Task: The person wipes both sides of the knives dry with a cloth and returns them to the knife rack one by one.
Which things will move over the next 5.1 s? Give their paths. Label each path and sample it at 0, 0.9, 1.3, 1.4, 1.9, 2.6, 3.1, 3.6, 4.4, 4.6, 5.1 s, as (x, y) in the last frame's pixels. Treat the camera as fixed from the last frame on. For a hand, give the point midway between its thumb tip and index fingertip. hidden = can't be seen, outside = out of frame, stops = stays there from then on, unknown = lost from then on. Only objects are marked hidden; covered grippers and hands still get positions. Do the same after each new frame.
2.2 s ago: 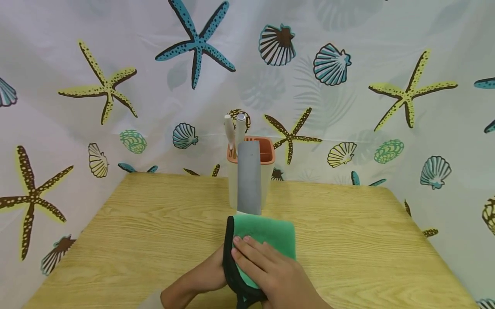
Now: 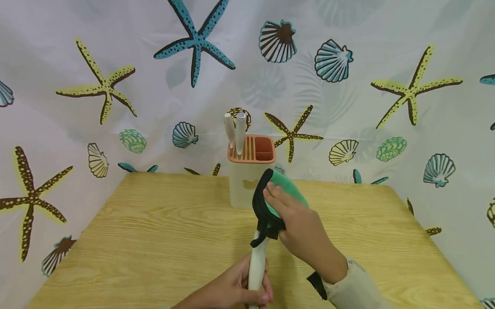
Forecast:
white-handled cleaver: (261, 237) (264, 233) (265, 232) (264, 229) (262, 225) (262, 211) (256, 208) (253, 215) (258, 224) (252, 216) (260, 216)
green cloth with black trim: (279, 203) (288, 205) (287, 207) (283, 212) (281, 214) (286, 229) (281, 231) (281, 215) (290, 211) (279, 221) (275, 222)
left hand: (271, 275) (266, 282) (268, 279) (267, 275) (260, 253) (256, 242) (260, 246) (257, 254) stops
right hand: (278, 204) (289, 208) (289, 210) (286, 213) (287, 211) (287, 218) (273, 237) (275, 218) (277, 212) (268, 225) (267, 224)

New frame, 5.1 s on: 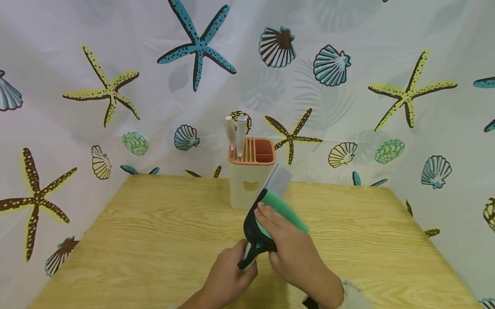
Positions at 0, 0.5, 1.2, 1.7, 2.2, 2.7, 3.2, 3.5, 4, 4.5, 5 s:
white-handled cleaver: (261, 216) (266, 226) (273, 229) (271, 229) (265, 221) (265, 216) (258, 204) (249, 183) (241, 173) (236, 168) (239, 166)
green cloth with black trim: (275, 221) (289, 202) (304, 192) (334, 216) (343, 247) (345, 250) (341, 254) stops
left hand: (256, 254) (257, 262) (258, 268) (255, 269) (252, 262) (251, 251) (248, 233) (244, 212) (240, 179) (240, 165) (244, 162)
right hand: (268, 224) (283, 203) (303, 191) (327, 193) (334, 219) (348, 209) (305, 180) (280, 168) (271, 167) stops

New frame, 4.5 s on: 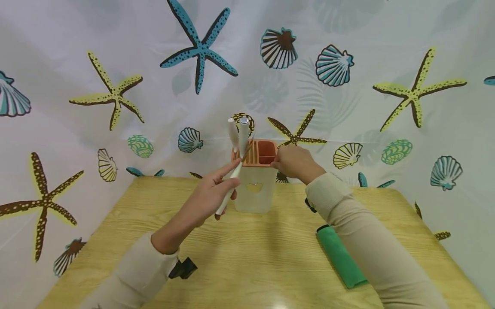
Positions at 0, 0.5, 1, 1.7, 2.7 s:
white-handled cleaver: (237, 170) (241, 168) (243, 158) (248, 137) hidden
left hand: (242, 167) (246, 164) (247, 150) (262, 125) unknown

